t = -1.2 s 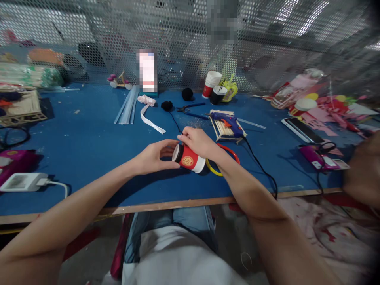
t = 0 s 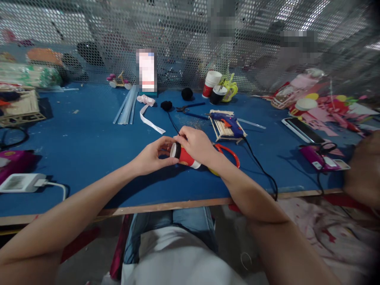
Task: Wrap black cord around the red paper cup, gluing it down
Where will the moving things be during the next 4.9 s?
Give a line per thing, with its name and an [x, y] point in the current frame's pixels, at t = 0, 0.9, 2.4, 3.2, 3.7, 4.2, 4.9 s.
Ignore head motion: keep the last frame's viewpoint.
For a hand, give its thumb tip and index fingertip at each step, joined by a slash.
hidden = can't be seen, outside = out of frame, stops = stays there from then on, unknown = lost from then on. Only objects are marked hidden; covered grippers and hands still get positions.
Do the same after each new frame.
red paper cup: [186, 157] [188, 157] [190, 164] [188, 163] [187, 158] [185, 154] [186, 153]
blue hot glue gun: [230, 122] [230, 122] [230, 122] [230, 122] [230, 122] [226, 117] [231, 106]
black yarn ball: [166, 105] [166, 105] [169, 106] [164, 91] stops
black cord: [175, 127] [173, 128] [172, 128] [169, 117] stops
left hand: [180, 161]/[177, 145] [180, 160]/[173, 139] [181, 168]/[184, 150] [180, 168]/[184, 150] [178, 162]/[180, 145] [176, 160]/[179, 142] [175, 158]/[178, 141]
right hand: [176, 136]/[181, 141] [169, 131]/[175, 136] [177, 102]/[176, 103] [175, 94]/[172, 90] [233, 112]/[234, 112] [232, 127]/[233, 121] [217, 120]/[220, 114]

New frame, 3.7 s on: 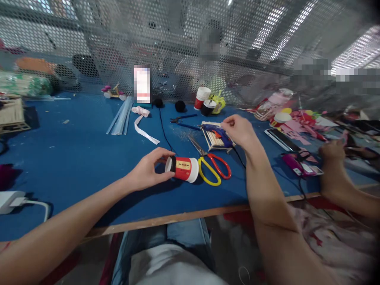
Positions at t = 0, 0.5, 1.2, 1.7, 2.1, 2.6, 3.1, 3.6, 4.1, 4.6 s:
red paper cup: [183, 169] [181, 165] [181, 164] [181, 165] [181, 164] [179, 161] [177, 158] stops
blue hot glue gun: [220, 132] [217, 129] [221, 120] [239, 124] [238, 126] [248, 124] [213, 130] [201, 150] [200, 154] [201, 153]
right hand: [223, 124]/[224, 125] [223, 137]/[223, 132] [210, 132]/[212, 126] [229, 134]/[234, 131] [226, 137]/[234, 134] [235, 134]/[242, 130] [206, 145]/[203, 143] [198, 159]/[212, 166] [198, 161]/[199, 164] [200, 160]/[199, 163]

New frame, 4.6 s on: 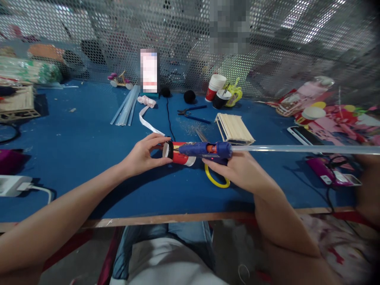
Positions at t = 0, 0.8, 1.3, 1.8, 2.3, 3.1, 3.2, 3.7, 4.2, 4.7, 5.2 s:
blue hot glue gun: [208, 150] [211, 147] [210, 149] [209, 154] [209, 153] [207, 147] [206, 146] [249, 112] [234, 123] [241, 126] [241, 126]
right hand: [206, 159]/[206, 161] [207, 156]/[214, 164] [208, 156]/[209, 161] [209, 160]/[211, 164] [208, 161]/[212, 167] [203, 154]/[213, 164] [203, 153]/[213, 162] [240, 118]/[245, 129] [234, 124]/[240, 127] [226, 132]/[247, 119] [226, 127]/[248, 115]

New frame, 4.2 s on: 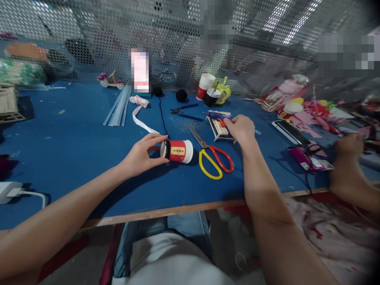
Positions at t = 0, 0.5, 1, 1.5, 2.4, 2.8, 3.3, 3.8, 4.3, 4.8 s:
red paper cup: [177, 151] [177, 152] [177, 151] [181, 157] [183, 160] [185, 162] stops
black cord: [163, 117] [163, 117] [163, 117] [164, 122] [182, 132] [180, 133] [175, 131] [175, 129] stops
left hand: [169, 160]/[171, 138] [169, 160]/[170, 138] [169, 160]/[170, 138] [171, 167]/[177, 141] [171, 169]/[176, 148] [173, 171]/[179, 150] [174, 171]/[178, 153] [172, 171]/[177, 152] [175, 171]/[177, 152] [174, 161]/[175, 153]
right hand: [224, 120]/[230, 123] [217, 128]/[235, 115] [217, 123]/[236, 111] [170, 132]/[171, 145] [177, 126]/[182, 134] [173, 129]/[179, 136] [170, 138]/[179, 144] stops

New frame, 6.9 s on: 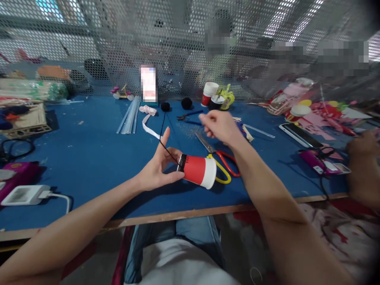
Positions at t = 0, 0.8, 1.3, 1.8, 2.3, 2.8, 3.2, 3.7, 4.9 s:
red paper cup: [197, 170] [195, 167] [194, 165] [189, 160] [185, 157] [185, 158] [185, 158] [186, 158] [189, 161]
blue hot glue gun: [239, 127] [237, 117] [236, 113] [215, 133] [210, 146] [209, 149] [210, 149] [212, 151] [213, 148]
left hand: [186, 174]/[170, 127] [184, 171]/[168, 130] [183, 171]/[168, 129] [181, 166]/[165, 126] [178, 160]/[160, 126] [177, 161]/[159, 126] [178, 164]/[163, 126] [179, 165]/[165, 126] [180, 170]/[170, 128]

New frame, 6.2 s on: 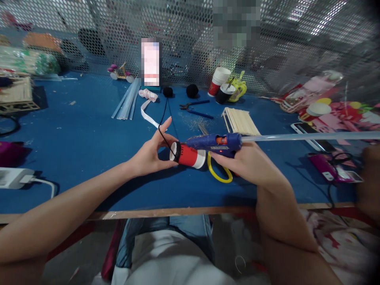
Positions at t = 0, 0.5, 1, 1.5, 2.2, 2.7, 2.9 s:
blue hot glue gun: [217, 142] [226, 126] [250, 113] [249, 116] [246, 123] stops
black cord: [160, 131] [161, 130] [160, 130] [160, 130] [184, 130] [180, 133] [180, 133]
right hand: [210, 154]/[221, 164] [215, 139]/[221, 139] [244, 116]/[249, 126] [225, 119]/[225, 122] [186, 138]/[188, 141] [183, 138]/[187, 142] [183, 139]/[186, 142]

